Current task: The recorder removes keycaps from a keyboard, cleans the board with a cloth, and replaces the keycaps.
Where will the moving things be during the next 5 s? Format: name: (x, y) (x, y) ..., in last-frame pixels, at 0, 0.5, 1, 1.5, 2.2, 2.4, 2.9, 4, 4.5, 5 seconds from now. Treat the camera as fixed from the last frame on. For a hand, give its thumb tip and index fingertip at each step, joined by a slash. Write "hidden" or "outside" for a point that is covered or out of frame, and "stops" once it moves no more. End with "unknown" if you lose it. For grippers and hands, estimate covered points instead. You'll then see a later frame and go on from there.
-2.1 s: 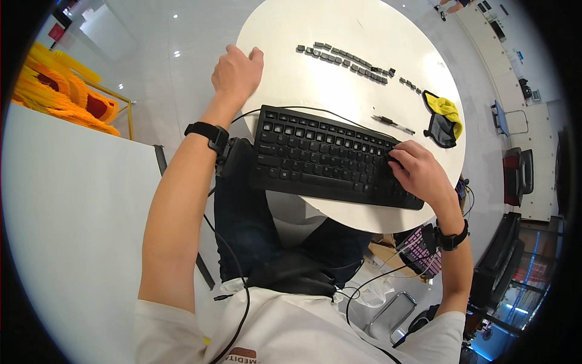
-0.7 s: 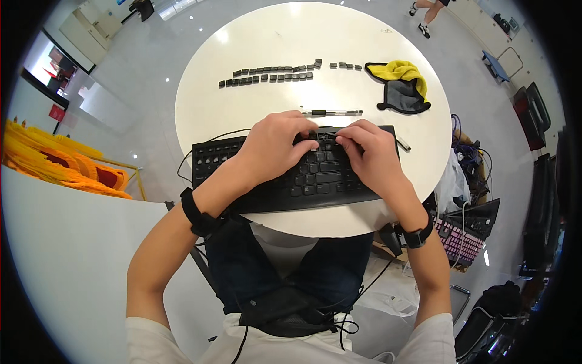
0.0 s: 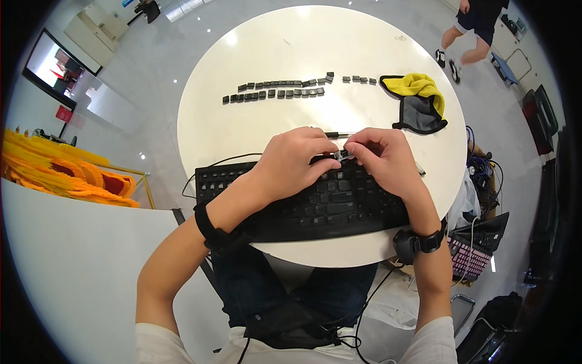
wide black keycap: (343, 155) (340, 155) (346, 106) (339, 95) stops
black pen cap (prying tool): (421, 170) (421, 170) (421, 170) (421, 170) (421, 170) (421, 170) (422, 174) (193, 199) (190, 200) (198, 198)
left hand: (333, 164)/(332, 152) (330, 155)/(333, 148) (283, 189)/(280, 168) (250, 247)/(246, 236) (250, 269)/(249, 264) (239, 263)/(237, 260) (238, 238)/(206, 211) (217, 192)/(215, 178) (223, 193)/(217, 185) (226, 192)/(220, 185)
right hand: (349, 147)/(347, 148) (348, 159)/(348, 154) (355, 111)/(357, 106) (347, 100)/(345, 94) (354, 98)/(354, 92) (392, 121)/(394, 118) (411, 170)/(414, 162) (235, 187)/(227, 182) (236, 189)/(226, 184) (240, 189)/(232, 184)

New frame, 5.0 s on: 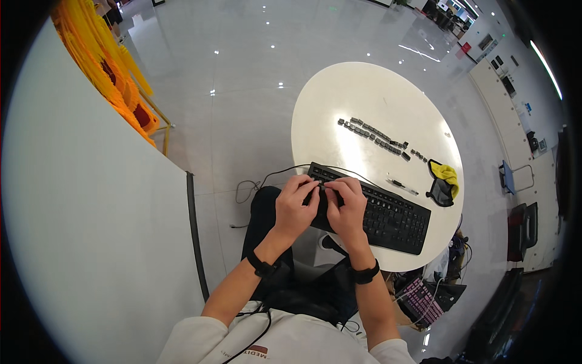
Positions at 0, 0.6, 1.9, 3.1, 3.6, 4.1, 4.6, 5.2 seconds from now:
black pen cap (prying tool): (323, 186) (330, 185) (328, 188) hidden (339, 192) (345, 194) stops
left hand: (314, 187)/(315, 180) (312, 187)/(315, 179) (318, 191)/(322, 181) (325, 204)/(334, 180) (326, 203)/(334, 180) (326, 203)/(337, 180) (333, 207)/(339, 181) (334, 208)/(339, 181)
right hand: (328, 190)/(328, 184) (333, 189)/(335, 183) (332, 192)/(333, 188) (336, 194)/(335, 187) (342, 196)/(342, 189) (349, 197)/(350, 191) (346, 204)/(342, 192) (348, 195)/(349, 189)

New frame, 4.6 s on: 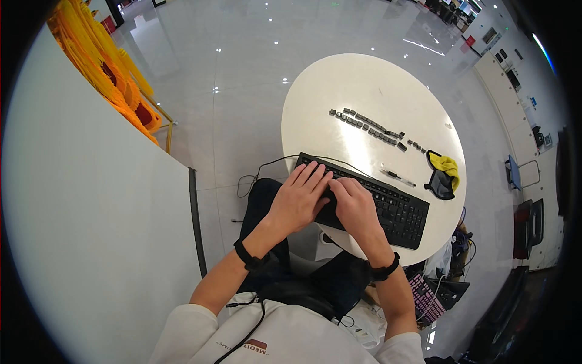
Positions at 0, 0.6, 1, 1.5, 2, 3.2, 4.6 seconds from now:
left hand: (325, 199)/(330, 172) (326, 200)/(331, 173) (324, 197)/(329, 170) (315, 192)/(318, 177) (320, 190)/(320, 187) (315, 185)/(324, 173) (325, 187)/(329, 173)
right hand: (338, 195)/(332, 183) (340, 186)/(340, 180) (368, 192)/(368, 189) (344, 216)/(363, 223) (341, 214)/(358, 223) (341, 216)/(358, 227) (355, 190)/(362, 203)

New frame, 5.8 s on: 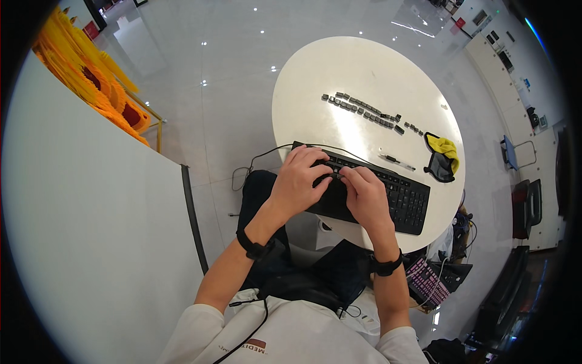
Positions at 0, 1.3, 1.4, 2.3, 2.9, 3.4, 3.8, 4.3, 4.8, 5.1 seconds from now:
black pen cap (prying tool): (337, 175) (344, 176) (345, 176) (349, 178) (351, 179) (350, 179) (359, 181) stops
left hand: (328, 178)/(328, 172) (333, 182)/(337, 169) (334, 182)/(337, 170) (334, 180)/(336, 173) (341, 183)/(344, 176) (340, 183)/(342, 176) (342, 183)/(346, 175) (346, 184)/(349, 177) stops
right hand: (346, 180)/(343, 170) (353, 181)/(351, 173) (353, 182)/(350, 173) (355, 181)/(354, 175) (358, 186)/(356, 175) (356, 185)/(354, 174) (366, 185)/(366, 177) (361, 190)/(358, 177) (359, 188)/(354, 174) (366, 187)/(367, 180)

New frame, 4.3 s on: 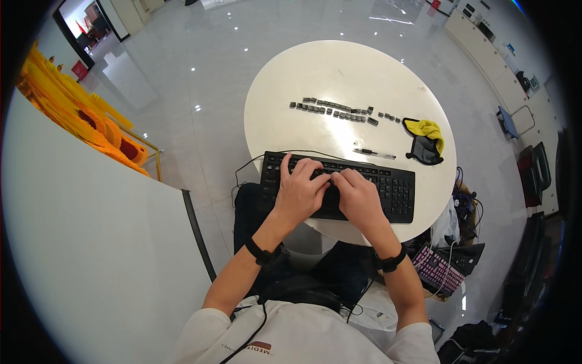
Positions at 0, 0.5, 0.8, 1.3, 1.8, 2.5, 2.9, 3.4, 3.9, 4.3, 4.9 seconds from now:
black pen cap (prying tool): (338, 179) (338, 179) (339, 180) (342, 181) (346, 181) (351, 181) (346, 181) (344, 180) (359, 183) stops
left hand: (325, 183)/(327, 176) (324, 183)/(325, 176) (326, 183)/(328, 176) (333, 186)/(336, 178) (332, 184)/(334, 179) (337, 185)/(339, 178) (339, 186)/(340, 179) (338, 185)/(339, 179) (346, 187)/(347, 177) stops
right hand: (341, 187)/(334, 174) (339, 186)/(330, 173) (346, 183)/(344, 176) (350, 184)/(347, 176) (345, 189)/(339, 175) (356, 185)/(355, 178) (356, 188)/(351, 176) (353, 186)/(348, 175) (365, 185)/(363, 178) (361, 189)/(355, 177) (363, 186)/(362, 179)

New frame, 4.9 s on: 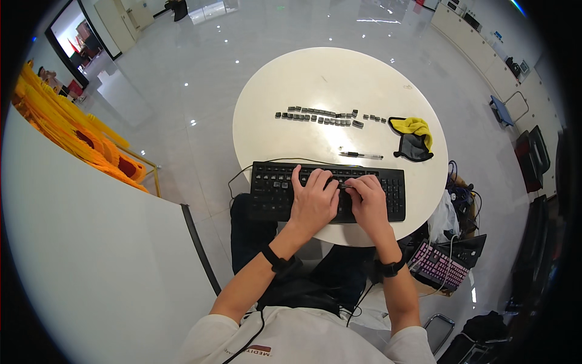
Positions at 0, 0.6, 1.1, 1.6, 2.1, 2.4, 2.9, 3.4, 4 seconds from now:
black pen cap (prying tool): (344, 187) (351, 185) (352, 186) (352, 186) (360, 185) (355, 186) (365, 185) (374, 184) hidden
left hand: (336, 191)/(336, 183) (343, 192)/(344, 183) (340, 189)/(342, 183) (341, 190)/(343, 183) (348, 190)/(350, 181) (348, 191)/(349, 184) (347, 190)/(348, 184) (349, 190)/(349, 182) (356, 191)/(356, 184)
right hand: (351, 188)/(349, 181) (360, 188)/(355, 181) (353, 195)/(347, 180) (359, 188)/(356, 181) (366, 188)/(364, 181) (364, 191)/(358, 181) (362, 191)/(356, 180) (379, 186)/(378, 179) (371, 194)/(366, 181)

